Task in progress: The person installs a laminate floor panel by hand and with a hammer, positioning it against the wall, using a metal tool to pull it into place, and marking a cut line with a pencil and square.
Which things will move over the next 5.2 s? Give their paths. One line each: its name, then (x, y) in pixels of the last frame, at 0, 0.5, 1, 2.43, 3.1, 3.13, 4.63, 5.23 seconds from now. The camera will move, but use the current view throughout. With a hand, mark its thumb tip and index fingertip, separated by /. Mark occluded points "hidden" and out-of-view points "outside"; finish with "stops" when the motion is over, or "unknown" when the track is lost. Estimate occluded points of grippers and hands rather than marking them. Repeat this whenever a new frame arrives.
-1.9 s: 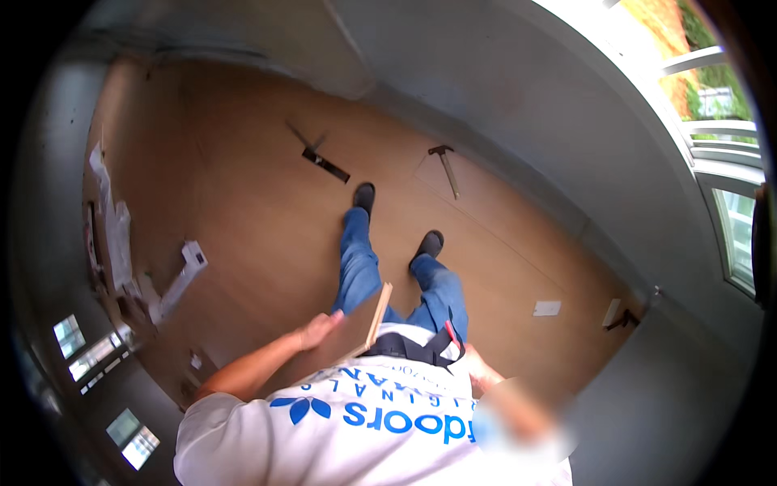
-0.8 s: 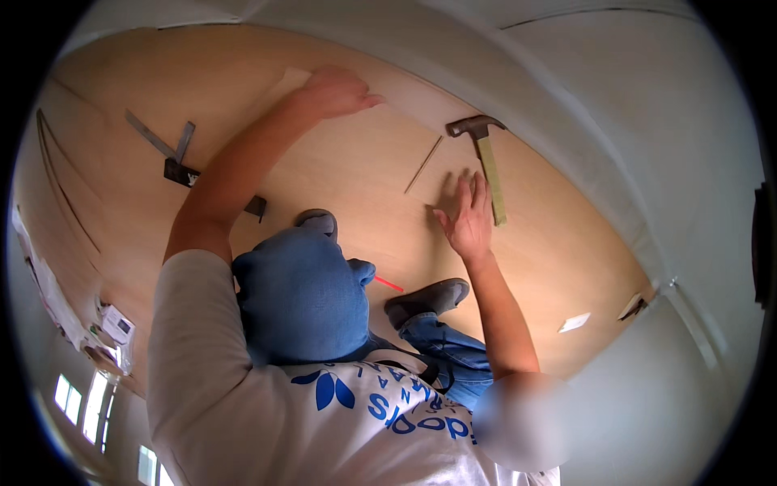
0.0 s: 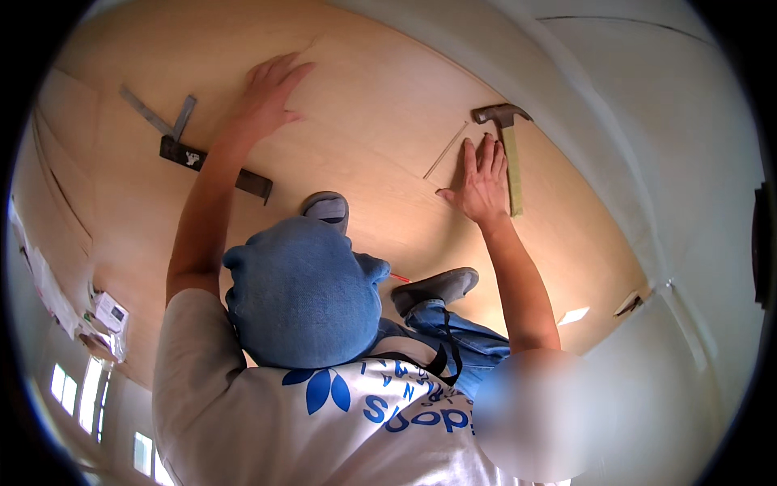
short laminate floor panel: (370, 107) (381, 101) (385, 125) (377, 123) (377, 123) (377, 122) (372, 127) (371, 126)
left hand: (295, 111)/(310, 64) (303, 120)/(317, 77) (306, 140)/(321, 105) (301, 143)/(313, 110) (302, 141)/(316, 112) (302, 141)/(316, 111) (303, 151)/(319, 113) (302, 141)/(318, 105)
right hand: (446, 192)/(473, 139) (454, 182)/(479, 128) (449, 195)/(469, 146) (431, 189)/(454, 139) (429, 189)/(454, 139) (430, 190)/(456, 140) (441, 201)/(458, 152) (427, 194)/(456, 146)

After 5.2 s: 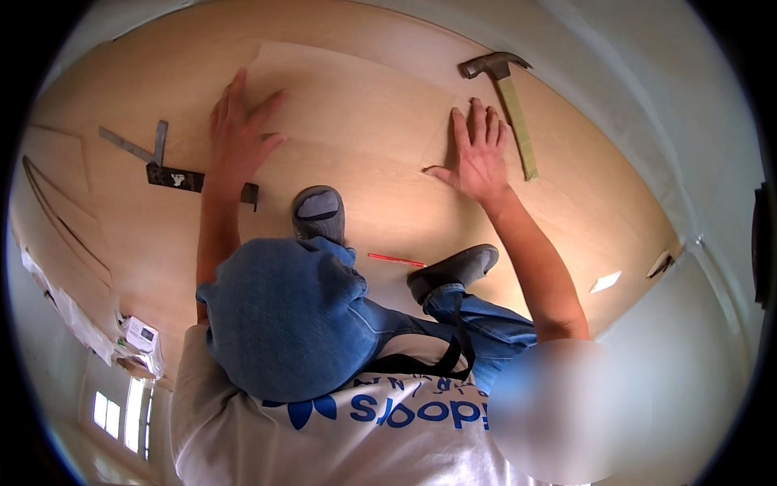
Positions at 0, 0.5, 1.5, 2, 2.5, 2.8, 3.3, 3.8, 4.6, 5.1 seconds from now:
short laminate floor panel: (351, 102) (349, 98) (346, 100) (346, 97) (341, 105) (338, 103) (335, 107) (337, 108) (341, 107) (347, 119)
long laminate floor panel: (554, 186) (549, 184) (543, 186) (535, 185) (537, 175) (537, 176) (532, 179) (532, 179) (536, 169) (539, 155)
left hand: (278, 135)/(283, 92) (279, 135)/(284, 92) (274, 135)/(280, 96) (268, 89)/(246, 63) (263, 97)/(236, 68) (260, 96)/(239, 70) (255, 99)/(235, 73) (255, 99)/(230, 76) (263, 88)/(241, 68) (275, 93)/(242, 79)
right hand: (433, 170)/(457, 109) (420, 164)/(446, 104) (422, 169)/(443, 108) (456, 113)/(456, 92) (457, 112)/(453, 94) (454, 110)/(450, 94) (452, 109)/(443, 94) (452, 110)/(444, 95) (465, 115)/(463, 101) (464, 115)/(462, 104)

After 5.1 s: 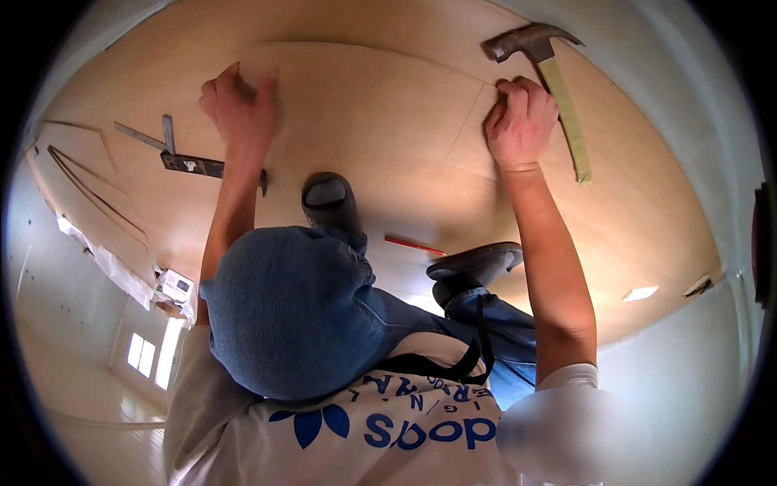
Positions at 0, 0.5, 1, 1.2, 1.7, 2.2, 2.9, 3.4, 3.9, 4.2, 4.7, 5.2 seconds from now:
short laminate floor panel: (362, 97) (367, 97) (372, 93) (373, 88) (346, 112) (323, 100) (312, 114) (319, 106) (315, 107) (314, 111) (323, 109) (350, 104)
long laminate floor panel: (583, 186) (577, 182) (567, 194) (561, 191) (519, 226) (373, 243) stops
claw hammer with yellowish handle: (556, 87) (556, 87) (556, 87) (556, 87) (556, 87) (524, 57) (585, 97) (327, 4) (179, 42) (173, 48) (178, 41) (201, 79)
left hand: (273, 76)/(236, 66) (279, 73)/(239, 64) (296, 63)/(255, 55) (301, 64)/(260, 56) (321, 92)/(287, 60) (336, 122)/(318, 85) (236, 140)/(218, 135) (243, 129)/(254, 132) (243, 137)/(251, 130) (243, 138)/(252, 131) (248, 135)/(255, 129) (251, 128)/(259, 131)
right hand: (503, 98)/(500, 85) (512, 101)/(507, 86) (520, 104)/(515, 89) (526, 105)/(518, 88) (527, 104)/(521, 89) (506, 53)/(530, 29) (575, 78)/(595, 67) (349, 13)/outside (197, 41)/(188, 46) (189, 46)/(186, 51) (188, 40)/(192, 46) (190, 54)/(200, 45)

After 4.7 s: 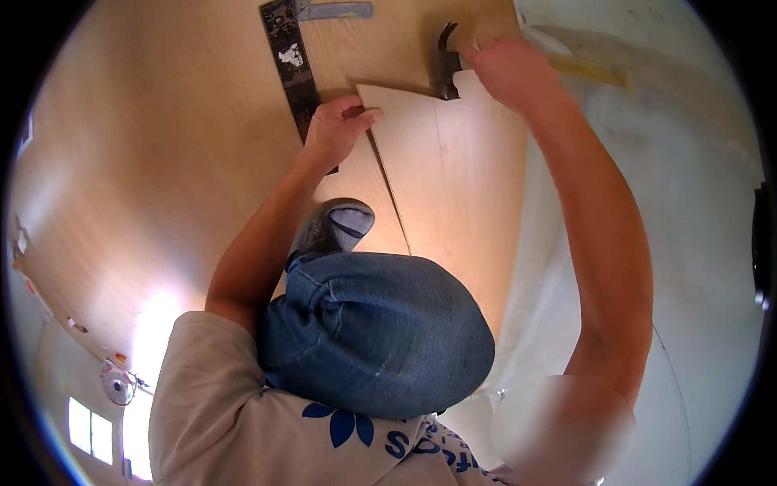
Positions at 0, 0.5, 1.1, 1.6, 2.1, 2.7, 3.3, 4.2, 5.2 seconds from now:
short laminate floor panel: (422, 165) (433, 180) (416, 172) (419, 173) (409, 166) (405, 152) (410, 153) (410, 153) (419, 140)
long laminate floor panel: (466, 270) (466, 270) (466, 270) (466, 270) (479, 299) (482, 294) (474, 308) (476, 322) (464, 297)
claw hammer with yellowish handle: (507, 63) (459, 76) (515, 103) (523, 200) stops
left hand: (375, 114)/(369, 111) (373, 109)/(363, 112) (371, 110)/(352, 111) (400, 109)/(408, 78) (410, 100)/(403, 66) (403, 92)/(389, 64) (353, 146)/(358, 130) (372, 241)/(383, 232) (408, 206)/(403, 205)
right hand: (495, 60)/(473, 46) (475, 55)/(477, 59) (499, 105)/(509, 92) (511, 207)/(527, 199) (460, 243)/(475, 236) (457, 245)/(472, 237) (460, 248)/(479, 240) (461, 248)/(462, 246) (479, 305)/(471, 301)

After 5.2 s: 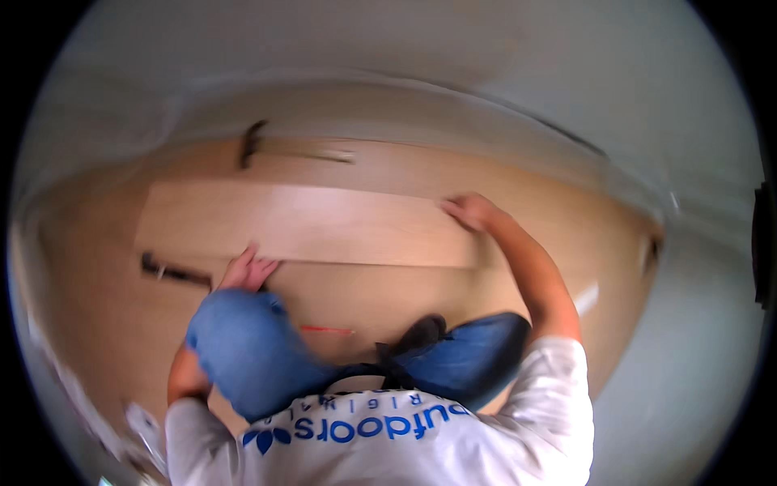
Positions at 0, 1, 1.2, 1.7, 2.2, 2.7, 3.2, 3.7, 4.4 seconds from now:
short laminate floor panel: (206, 219) (228, 125) (249, 115) (265, 115) (253, 104) (265, 105) (261, 95) (256, 94) (250, 95)
long laminate floor panel: (376, 227) (410, 149) (436, 132) (455, 148) (402, 129) (415, 128) (399, 119) (393, 117) (391, 116)
claw hammer with yellowish handle: (289, 149) hidden hidden (263, 184) (259, 199) stops
left hand: (254, 239)/(272, 238) (287, 167)/(284, 147) (282, 152)/(282, 135) (243, 178)/(242, 168) (236, 130)/(253, 131) (251, 134)/(268, 138) (242, 121)/(258, 130) (239, 122)/(254, 132) (251, 130)/(253, 135)
right hand: (442, 207)/(450, 211) (503, 137)/(513, 147) (502, 132)/(512, 145) (497, 138)/(505, 151) (489, 126)/(498, 137) (501, 129)/(510, 139) (491, 119)/(501, 129) (482, 115)/(494, 123) (480, 110)/(493, 118)

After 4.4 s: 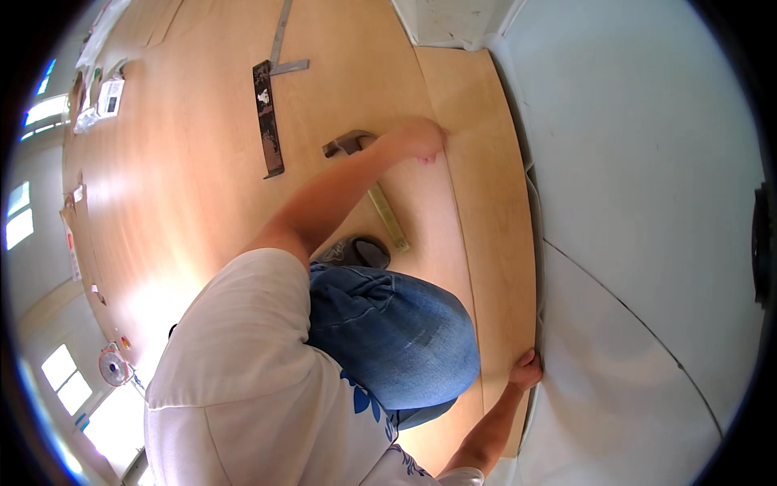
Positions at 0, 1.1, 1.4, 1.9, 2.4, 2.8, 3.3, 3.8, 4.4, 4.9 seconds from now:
short laminate floor panel: (481, 128) (471, 131) (471, 131) (470, 125) (486, 159) (502, 162) (502, 176) (496, 175) (493, 166) (491, 170)
long laminate floor panel: (505, 306) (504, 316) (509, 307) (509, 324) (504, 335) (505, 354) (508, 350) (506, 345) stops
left hand: (442, 149)/(437, 149) (509, 164)/(517, 143) (501, 167)/(516, 140) (488, 184)/(528, 179) (475, 169)/(519, 164) (468, 158)/(516, 146) (470, 158)/(516, 145) (473, 152)/(517, 148) (476, 189)/(527, 178) (477, 207)/(528, 193)
right hand: (533, 349)/(530, 357) (532, 350)/(529, 359) (529, 349)/(528, 358) (528, 341)/(528, 349) (526, 337)/(527, 341) (527, 378)/(532, 383) (526, 374)/(530, 377) (522, 370)/(527, 374) (517, 371)/(526, 374) (506, 376)/(530, 381)

